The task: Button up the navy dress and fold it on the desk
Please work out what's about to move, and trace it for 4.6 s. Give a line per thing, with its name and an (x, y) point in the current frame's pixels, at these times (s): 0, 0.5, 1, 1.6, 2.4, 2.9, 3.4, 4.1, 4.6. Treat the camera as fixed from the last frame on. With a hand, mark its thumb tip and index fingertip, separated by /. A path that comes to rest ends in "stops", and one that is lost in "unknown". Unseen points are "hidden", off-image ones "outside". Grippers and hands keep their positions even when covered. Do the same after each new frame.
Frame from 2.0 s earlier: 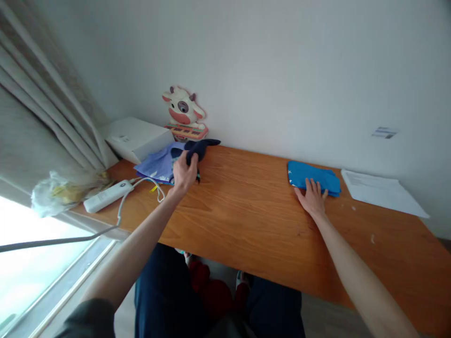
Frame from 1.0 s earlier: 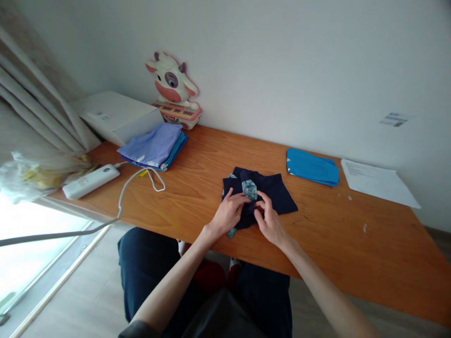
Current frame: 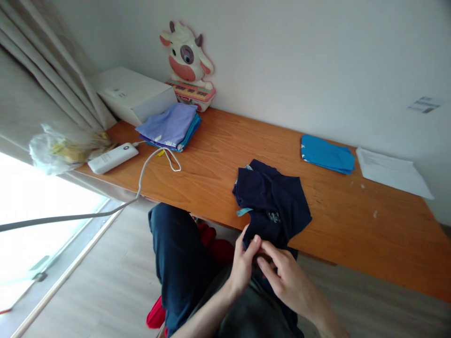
navy dress with patterned shoulders: (272, 204) (263, 240) (278, 235) (278, 255) (281, 271) (282, 237) (279, 238) (276, 240) (276, 240)
left hand: (260, 237)/(261, 228) (228, 246)/(231, 238) (230, 243)/(230, 241) (241, 260)/(248, 255) (207, 231)/(208, 227) (263, 210)/(265, 198) (268, 208)/(273, 203) (272, 210)/(277, 207) (267, 208)/(273, 207)
right hand: (259, 259)/(248, 245) (250, 204)/(244, 190) unknown

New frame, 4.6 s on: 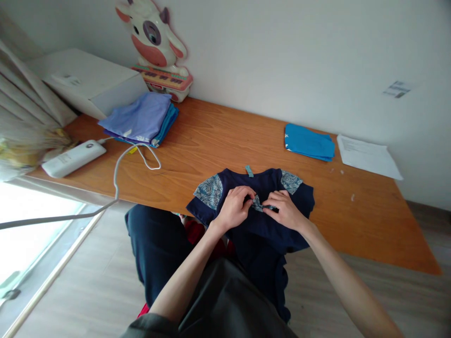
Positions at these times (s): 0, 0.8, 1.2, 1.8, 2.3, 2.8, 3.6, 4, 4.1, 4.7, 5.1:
left hand: (249, 201)/(255, 199) (257, 205)/(257, 203) (256, 205)/(257, 203) (258, 205)/(261, 203) (260, 207)/(262, 206) (258, 205)/(259, 205) (257, 205)/(258, 205) (255, 206)/(262, 201) (255, 206)/(263, 200) (255, 204)/(259, 200) (253, 198)/(258, 195)
right hand: (264, 208)/(262, 208) (265, 204)/(265, 205) (265, 205)/(264, 202) (263, 205)/(262, 205) (263, 203)/(261, 204) (264, 205)/(263, 205) (266, 206)/(261, 206) (269, 206)/(266, 205) (268, 208)/(264, 206) (270, 206)/(266, 198) (268, 201)/(268, 197)

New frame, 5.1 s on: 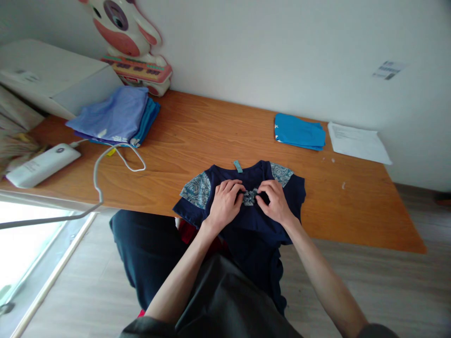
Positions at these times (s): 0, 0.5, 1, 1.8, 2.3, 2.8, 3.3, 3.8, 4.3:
left hand: (241, 194)/(247, 190) (236, 195)/(240, 194) (238, 193)/(241, 189) (248, 200)/(251, 191) (244, 199)/(250, 194) (244, 197)/(250, 194) (244, 196)/(249, 193) (247, 199)/(250, 194) (244, 198)/(245, 196)
right hand: (258, 196)/(257, 192) (260, 194)/(253, 188) (251, 188)/(251, 188) (254, 195)/(250, 194) (255, 195)/(251, 194) (257, 194)/(253, 195) (254, 196)/(250, 193) (257, 197)/(250, 193) (259, 196)/(253, 197)

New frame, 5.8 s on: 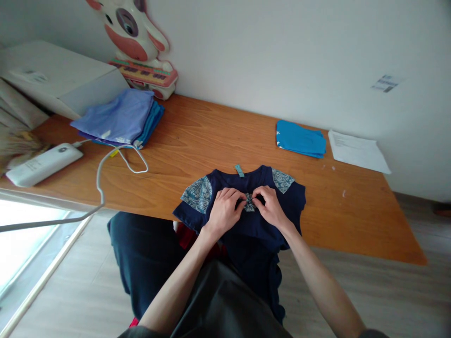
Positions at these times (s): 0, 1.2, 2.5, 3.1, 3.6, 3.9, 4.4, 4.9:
left hand: (244, 201)/(246, 201) (248, 200)/(248, 200) (249, 198)/(249, 198) (248, 199)/(249, 200) (249, 200)/(250, 201) (251, 201)/(252, 197) (258, 195)/(259, 195) (257, 196)/(260, 195)
right hand: (254, 198)/(253, 199) (254, 196)/(252, 198) (255, 198)/(254, 199) (256, 196)/(256, 197) (254, 197)/(254, 198) (255, 197)/(254, 198) (263, 192)/(262, 192) (261, 198)/(262, 195)

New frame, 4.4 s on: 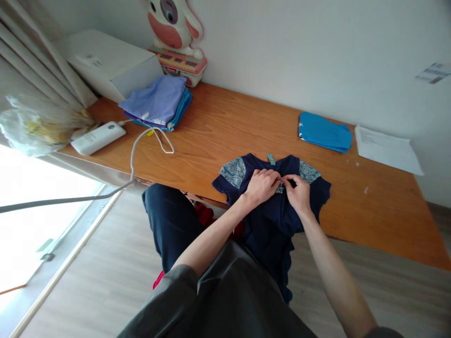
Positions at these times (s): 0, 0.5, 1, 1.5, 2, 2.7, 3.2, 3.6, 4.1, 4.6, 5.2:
right hand: (283, 180)/(282, 180) (282, 184)/(282, 182) (280, 185)/(282, 185) (282, 186)/(283, 187) (281, 186)/(282, 187) (282, 186)/(283, 186) (282, 185)/(282, 188) (282, 187)/(281, 188) (282, 185)/(282, 186) (283, 186)/(281, 185) (283, 185)/(285, 190)

